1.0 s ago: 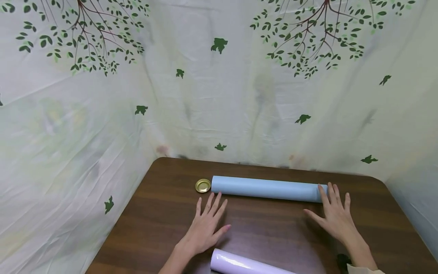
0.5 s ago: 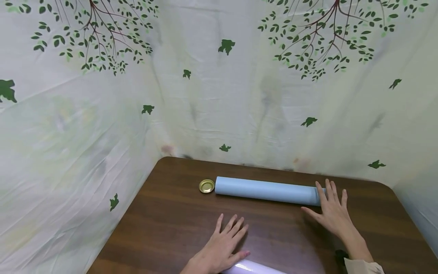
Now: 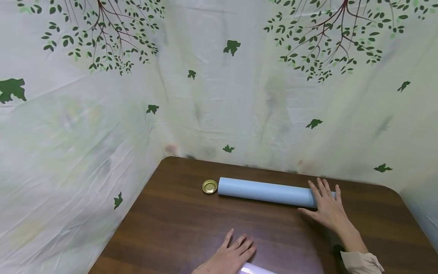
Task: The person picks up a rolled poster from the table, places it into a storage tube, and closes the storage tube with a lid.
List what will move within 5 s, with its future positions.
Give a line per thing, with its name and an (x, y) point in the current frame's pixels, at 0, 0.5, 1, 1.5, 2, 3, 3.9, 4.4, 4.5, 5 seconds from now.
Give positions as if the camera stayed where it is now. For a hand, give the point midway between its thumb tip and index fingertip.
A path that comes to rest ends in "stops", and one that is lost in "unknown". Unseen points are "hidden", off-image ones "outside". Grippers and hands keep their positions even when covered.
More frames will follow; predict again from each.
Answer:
light blue storage tube: (277, 193) (278, 194) (278, 196) (284, 199) (309, 200) (316, 199) (312, 200) (309, 203) (307, 203) (303, 204)
lavender rolled poster: (257, 271) (254, 270) (255, 269) (256, 267) (236, 239) (203, 191) (204, 191) (206, 189) (207, 190) (214, 192)
left hand: (248, 262) (246, 272) (240, 269) (232, 260) (216, 235) (179, 195) (184, 191) (188, 188) (189, 188) (198, 189)
right hand: (297, 194) (292, 196) (291, 199) (301, 203) (329, 210) (334, 209) (330, 209) (326, 210) (325, 210) (321, 210)

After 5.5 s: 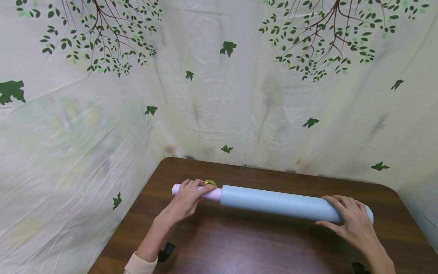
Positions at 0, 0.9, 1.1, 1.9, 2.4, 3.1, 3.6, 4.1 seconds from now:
left hand: (203, 193) (208, 191) (189, 176) (179, 184) (188, 189) (198, 194) (203, 195) (208, 196)

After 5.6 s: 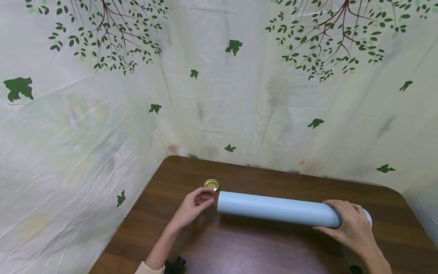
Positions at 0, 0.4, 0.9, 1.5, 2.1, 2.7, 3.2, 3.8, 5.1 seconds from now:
round gold lid: (211, 185) (211, 185) (211, 185) (213, 185) (211, 184) (216, 187) (222, 190) (222, 194) (218, 197)
left hand: (208, 196) (203, 188) (207, 185) (209, 185) (208, 185) (214, 188) (219, 190) (219, 194) (215, 195)

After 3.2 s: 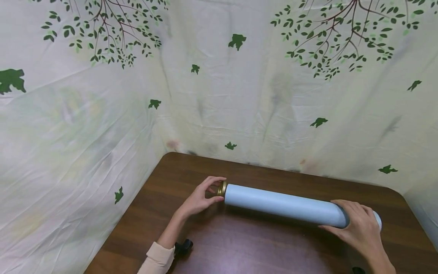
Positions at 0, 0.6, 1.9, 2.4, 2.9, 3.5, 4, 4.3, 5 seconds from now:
light blue storage tube: (300, 209) (299, 208) (294, 214) (292, 216) (298, 216) (294, 220) (298, 220) (295, 221) (288, 222)
round gold lid: (222, 190) (223, 193) (219, 197) (220, 199) (224, 199) (222, 204) (225, 204) (223, 205) (219, 204)
left hand: (219, 189) (219, 193) (215, 194) (215, 197) (220, 198) (218, 202) (220, 204) (218, 204) (216, 203)
right hand: (319, 213) (317, 214) (312, 221) (311, 224) (316, 223) (316, 226) (320, 228) (316, 227) (311, 230)

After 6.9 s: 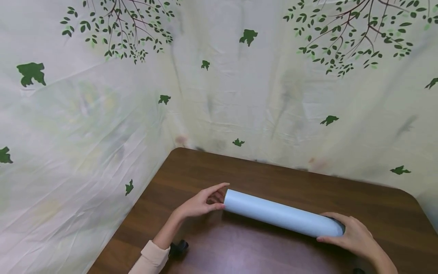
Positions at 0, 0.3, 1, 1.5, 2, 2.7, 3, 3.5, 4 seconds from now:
light blue storage tube: (294, 218) (291, 216) (292, 215) (290, 216) (286, 209) (287, 209) (288, 210) (292, 210) (292, 210)
right hand: (312, 226) (311, 223) (307, 218) (313, 222) (309, 214) (311, 215) (313, 215) (326, 216) (337, 220)

